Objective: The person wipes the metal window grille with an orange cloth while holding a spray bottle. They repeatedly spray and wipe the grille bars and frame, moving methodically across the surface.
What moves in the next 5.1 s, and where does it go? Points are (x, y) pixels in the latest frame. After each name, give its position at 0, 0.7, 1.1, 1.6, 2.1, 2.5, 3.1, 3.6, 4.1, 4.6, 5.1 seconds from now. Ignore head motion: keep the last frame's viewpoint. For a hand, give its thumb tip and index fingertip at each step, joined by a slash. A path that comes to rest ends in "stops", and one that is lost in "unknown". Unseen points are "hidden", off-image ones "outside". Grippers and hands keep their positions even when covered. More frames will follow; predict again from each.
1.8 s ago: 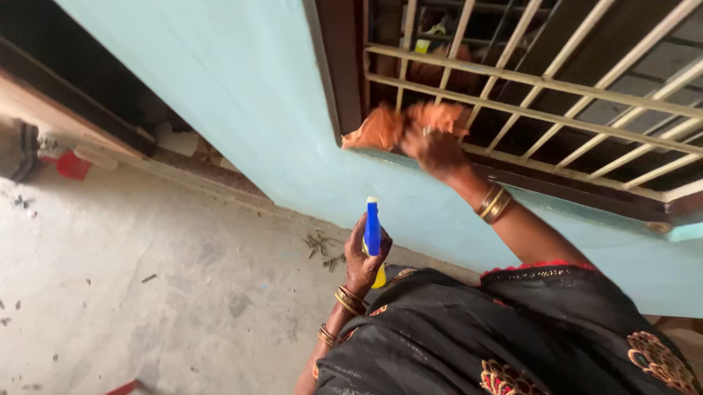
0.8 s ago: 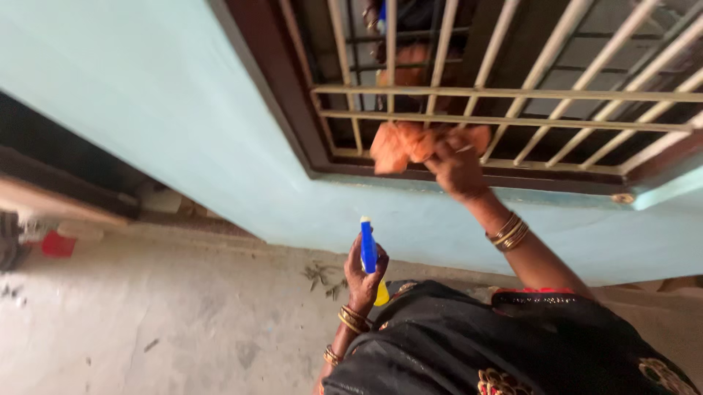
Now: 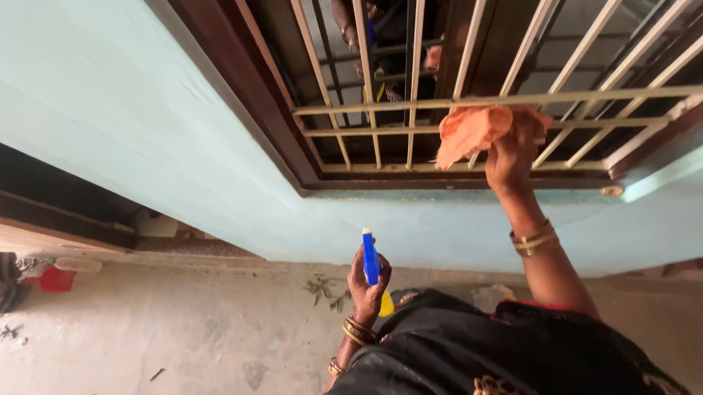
orange cloth: (480, 129) (536, 101) (497, 121) (505, 170) (513, 115) (461, 148) (424, 167) (382, 128) (381, 176) (340, 128) (329, 166)
yellow spray bottle with blue nozzle: (373, 271) (382, 281) (388, 276) (383, 283) (390, 263) (387, 260) (381, 253) (367, 261) (358, 265) (354, 263) (347, 267)
left hand: (386, 270)/(370, 241) (394, 285)/(380, 249) (400, 283)/(389, 244) (395, 285)/(378, 253) (406, 265)/(393, 234) (405, 260)/(389, 228) (396, 254)/(383, 223) (381, 261)/(368, 230) (373, 262)/(358, 234) (367, 261)/(351, 236) (360, 264)/(344, 238)
right hand: (491, 129)/(490, 119) (569, 93)/(556, 75) (512, 120)/(510, 122) (528, 171)/(524, 164) (523, 130)/(522, 128) (476, 145)/(474, 128) (438, 178)/(432, 177) (381, 139)/(374, 127) (393, 182)/(393, 173) (351, 128)/(347, 118) (361, 179)/(349, 169)

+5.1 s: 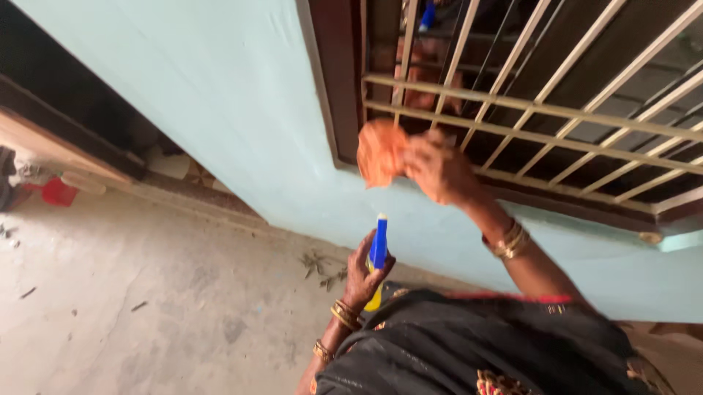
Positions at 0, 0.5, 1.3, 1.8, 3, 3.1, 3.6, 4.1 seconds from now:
orange cloth: (384, 151) (359, 154) (307, 60) (404, 164) (546, 208) (515, 199) (513, 197) (521, 187)
yellow spray bottle with blue nozzle: (378, 259) (370, 266) (358, 265) (369, 271) (414, 255) (413, 254) (422, 248) (447, 226)
left hand: (392, 260)/(379, 229) (385, 265)/(370, 234) (373, 262)/(357, 237) (384, 268)/(368, 239) (430, 258)/(418, 226) (428, 256)/(416, 226) (438, 248)/(426, 221) (464, 227)/(456, 200)
right hand: (414, 173)/(407, 160) (370, 158)/(354, 144) (326, 62)/(304, 31) (380, 192)/(368, 192) (510, 196)/(508, 191) (467, 190)/(472, 186) (495, 199)/(493, 189) (493, 188)/(483, 173)

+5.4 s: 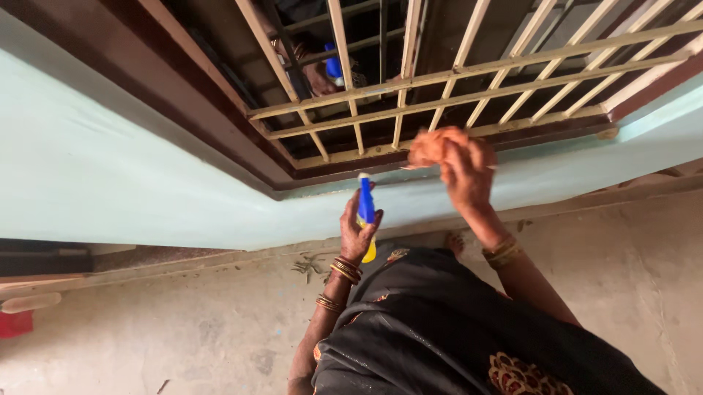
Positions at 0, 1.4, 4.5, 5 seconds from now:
orange cloth: (439, 146) (518, 106) hidden (638, 30)
yellow spray bottle with blue nozzle: (367, 215) (412, 172) (416, 177) (419, 176)
left hand: (384, 212)/(366, 182) (433, 176)/(423, 138) (434, 177)/(429, 153) (437, 177)/(432, 148)
right hand: (446, 155)/(447, 139) (532, 118)/(540, 108) unknown

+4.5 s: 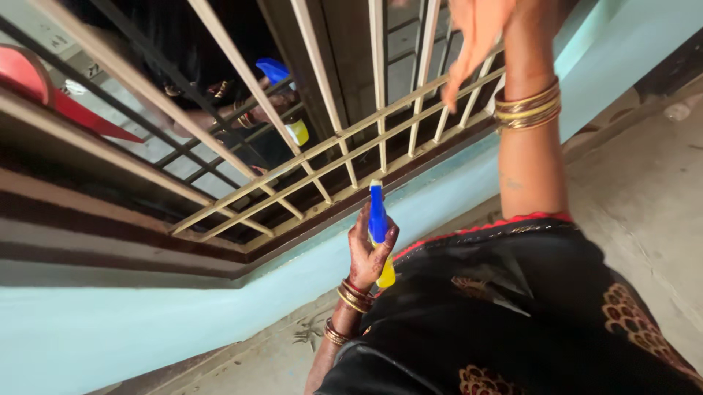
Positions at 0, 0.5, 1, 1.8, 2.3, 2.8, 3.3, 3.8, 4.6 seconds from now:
orange cloth: hidden (517, 49) (506, 2) (528, 66) (491, 46) (447, 24) (383, 89) outside (315, 109)
yellow spray bottle with blue nozzle: (380, 233) (383, 231) (384, 229) (386, 243) (374, 247) (369, 255) (365, 257) (359, 258) (359, 260)
left hand: (397, 228)/(384, 205) (399, 226)/(386, 199) (402, 223)/(387, 192) (405, 240)/(388, 210) (388, 238)/(372, 214) (387, 252)/(365, 219) (382, 253)/(365, 233) (376, 251)/(358, 225) (377, 257)/(356, 225)

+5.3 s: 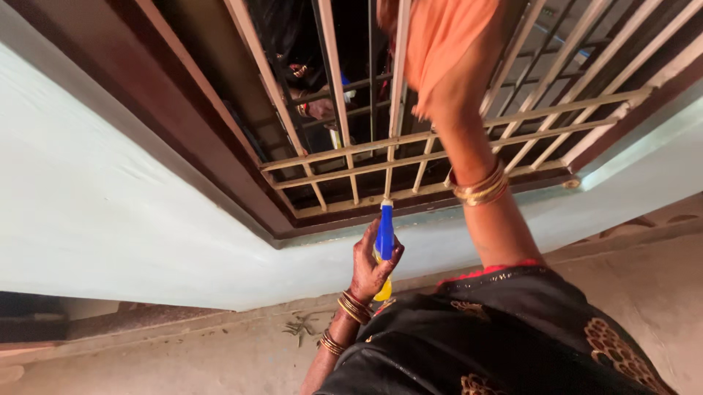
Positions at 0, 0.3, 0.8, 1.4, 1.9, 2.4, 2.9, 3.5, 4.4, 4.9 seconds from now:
orange cloth: (445, 42) (434, 118) (386, 68) (375, 118) (321, 132) (320, 45) (327, 150) (240, 78) (247, 167) (189, 110)
yellow spray bottle with blue nozzle: (384, 249) (387, 263) (366, 259) (353, 259) (348, 262) (339, 262) (336, 270) (315, 275) (313, 274) (295, 270)
left hand: (403, 249)/(389, 218) (406, 260)/(393, 229) (383, 258)/(369, 225) (369, 255)/(354, 226) (363, 257)/(348, 226) (353, 256)/(338, 229) (350, 261)/(332, 233) (327, 266)/(308, 240) (323, 265)/(301, 240) (305, 263)/(284, 239)
right hand: (459, 24)/(456, 14) (424, 109)/(420, 98) (402, 58)/(390, 61) (397, 100)/(371, 94) (367, 117)/(310, 118) (344, 20)/(330, 7) (336, 134)/(309, 122) (261, 51)/(257, 30) (256, 143)/(248, 156) (184, 81)/(197, 63)

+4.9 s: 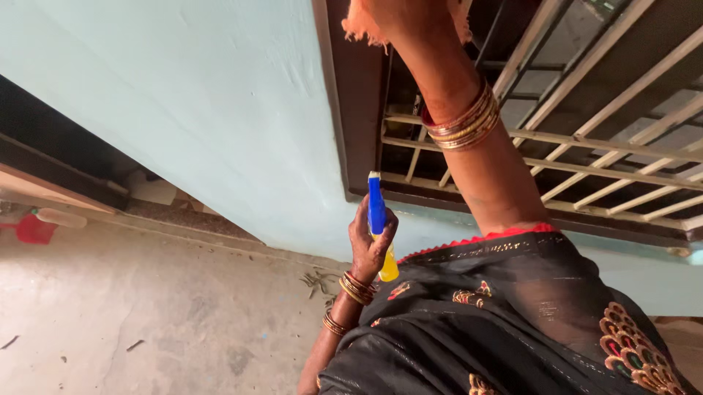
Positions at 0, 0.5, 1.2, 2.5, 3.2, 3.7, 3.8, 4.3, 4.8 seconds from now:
orange cloth: (371, 20) (388, 102) (399, 187) (546, 239) (558, 230) outside outside (673, 233) outside
yellow spray bottle with blue nozzle: (380, 225) (355, 225) (371, 236) (440, 240) (465, 235) (469, 236) (470, 235) (470, 235) (475, 235)
left hand: (394, 221)/(378, 191) (365, 215)/(348, 190) (385, 224)/(365, 200) (458, 236)/(445, 209) (483, 234)/(472, 205) (488, 235)/(479, 206) (489, 236)/(479, 206) (489, 237)/(479, 208) (495, 237)/(487, 206)
right hand: outside (415, 84)/(404, 76) (393, 215)/(375, 201) (527, 231)/(522, 229) (538, 232)/(558, 218) outside outside (677, 207)/(694, 202) outside

